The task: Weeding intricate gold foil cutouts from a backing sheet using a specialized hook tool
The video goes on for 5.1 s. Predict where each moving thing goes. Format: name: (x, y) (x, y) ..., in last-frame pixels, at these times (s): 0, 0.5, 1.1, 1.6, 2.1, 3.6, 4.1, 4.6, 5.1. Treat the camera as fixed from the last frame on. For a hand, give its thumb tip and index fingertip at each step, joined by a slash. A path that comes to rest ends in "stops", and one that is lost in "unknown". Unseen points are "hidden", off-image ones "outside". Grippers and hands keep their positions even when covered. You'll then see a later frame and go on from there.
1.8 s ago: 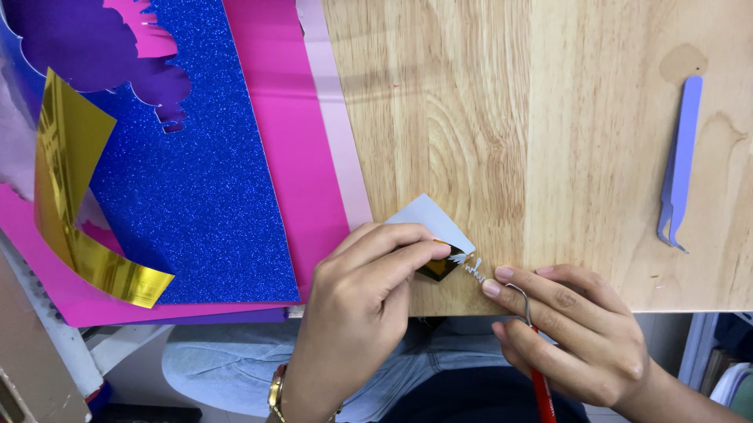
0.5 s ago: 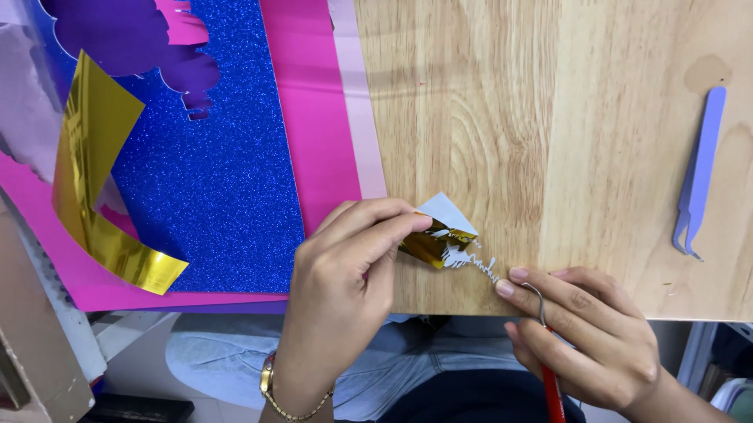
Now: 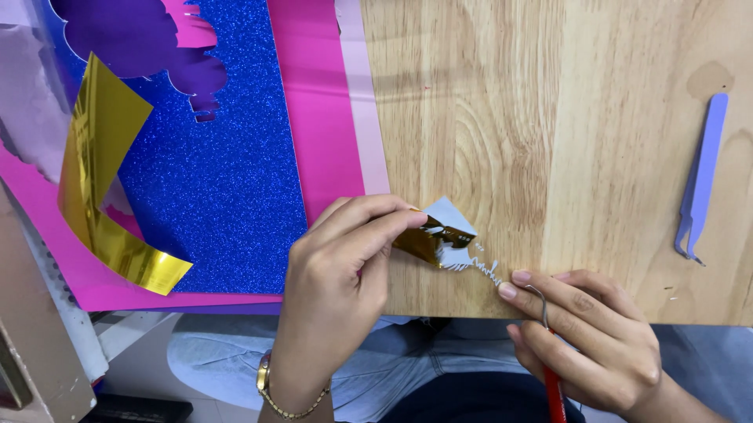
red-handled weeding hook: (551, 374) (551, 372) (560, 372) (531, 379) (523, 376) (534, 378) stops
small gold foil piece with grey backing: (441, 236) (445, 241) (461, 240) (472, 245) (469, 244) (474, 247) (475, 250) (470, 253) (466, 252)
left hand: (392, 227)/(423, 217) (455, 281)/(430, 226) (431, 261)/(455, 235) (455, 268)/(471, 248) (452, 260)/(466, 243) (461, 283)/(488, 255) (465, 276)/(490, 255) (446, 262)/(479, 243) (443, 263)/(474, 237)
right hand: (510, 322)/(528, 339) (511, 322)/(523, 331) (513, 328)/(526, 334) (494, 324)/(503, 332) (484, 322)/(496, 332) (505, 323)/(501, 331) stops

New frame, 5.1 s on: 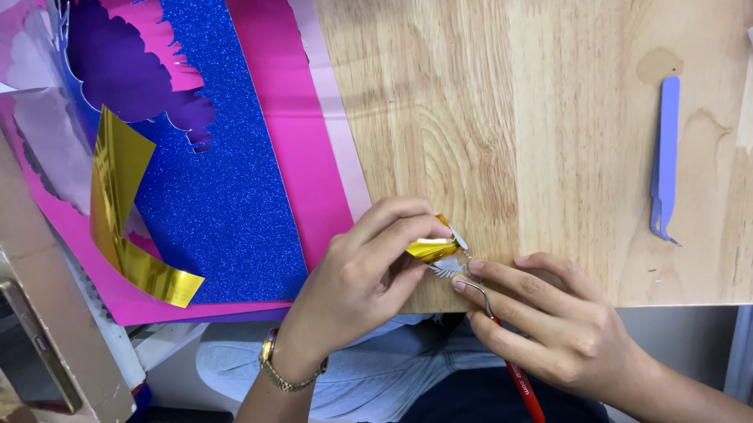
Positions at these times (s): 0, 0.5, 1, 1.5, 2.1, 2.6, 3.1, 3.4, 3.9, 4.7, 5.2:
red-handled weeding hook: (512, 362) (513, 363) (512, 364) (515, 365) (515, 365) (518, 368) (519, 369) (523, 372) stops
small gold foil piece with grey backing: (440, 247) (444, 250) (444, 253) (448, 246) (457, 249) (461, 250) (451, 248) (456, 255) (457, 251) (454, 252) (449, 251)
left hand: (420, 259)/(442, 232) (427, 274)/(419, 265) (435, 269)/(436, 258) (445, 276)/(464, 260) (437, 267)/(463, 243) (429, 266)/(455, 241) (452, 277)/(485, 250) (455, 279)/(498, 269) (473, 287)/(487, 259) (469, 289)/(500, 260) (467, 293)/(499, 260)

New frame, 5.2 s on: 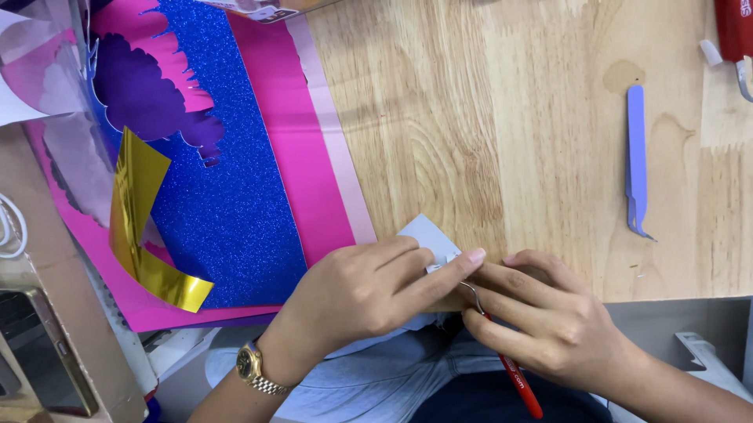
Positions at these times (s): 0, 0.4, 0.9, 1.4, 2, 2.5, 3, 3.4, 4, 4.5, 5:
red-handled weeding hook: (507, 360) (503, 357) (498, 355) (491, 352) (490, 350) (489, 350) (489, 349) (489, 348) (489, 347) (491, 349) (482, 349)
small gold foil piece with grey backing: (435, 247) (453, 243) (425, 244) (415, 244) (407, 241) (396, 233) (384, 225) (377, 221) (367, 221) (367, 227) (408, 270)
left hand: (453, 285)/(478, 252) (433, 268)/(453, 258) (415, 232)/(413, 227) (390, 227)/(382, 226) (375, 219)/(366, 219) (355, 204)/(345, 202) (329, 193)/(314, 192) (324, 186)/(308, 185) (305, 180)/(290, 181) (301, 187)/(286, 183) (350, 313)/(378, 300)
right hand: (472, 307)/(474, 315) (469, 312)/(473, 318) (465, 308)/(464, 313) (461, 305)/(465, 313) (460, 303)/(466, 312) (460, 303)/(466, 313) (459, 301)/(466, 313) (461, 302)/(466, 313) (458, 298)/(468, 313) (460, 299)/(468, 313) (455, 314)/(457, 311)

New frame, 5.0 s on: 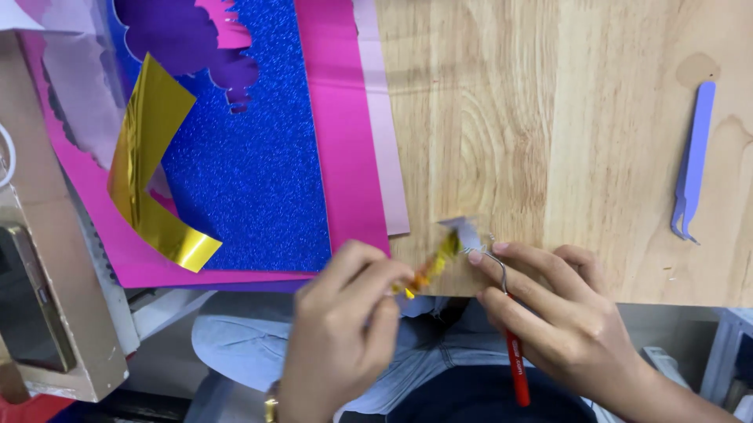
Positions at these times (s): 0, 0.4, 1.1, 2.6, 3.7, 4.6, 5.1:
red-handled weeding hook: (513, 338) (518, 363) (497, 355) (560, 400) (555, 367) (558, 372) (561, 374)
small gold foil piece with grey backing: (445, 249) (440, 245) (454, 265) (537, 294) (541, 267) (526, 271) (515, 274)
left hand: (385, 288)/(415, 276) (452, 257)/(419, 255) (456, 275)/(451, 275) (514, 295)/(511, 318) (537, 262)/(509, 292) (521, 262)/(489, 282) (515, 265)/(497, 278)
right hand: (486, 300)/(488, 298) (487, 309)/(499, 314) (478, 309)/(483, 315) (580, 353)/(584, 384) (554, 331)/(562, 348) (565, 342)/(561, 346) (559, 341)/(558, 349)

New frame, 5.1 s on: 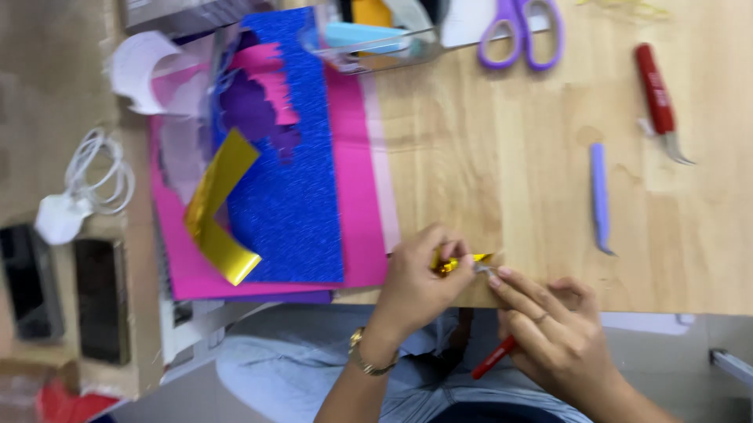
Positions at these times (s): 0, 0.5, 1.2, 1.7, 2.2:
red-handled weeding hook: (508, 344) (504, 317) (504, 317) (507, 331) (498, 333)
small gold foil piece with grey backing: (468, 263) (462, 248) (472, 247) (475, 268) (465, 260)
left hand: (467, 255)/(452, 262) (447, 258)/(435, 266) (461, 259)/(449, 265) (485, 281)/(453, 277) (462, 262)/(442, 278)
right hand: (505, 316)/(507, 326) (500, 299)/(485, 280) (494, 281)/(493, 282) (495, 295)/(506, 310) (494, 293)/(507, 319)

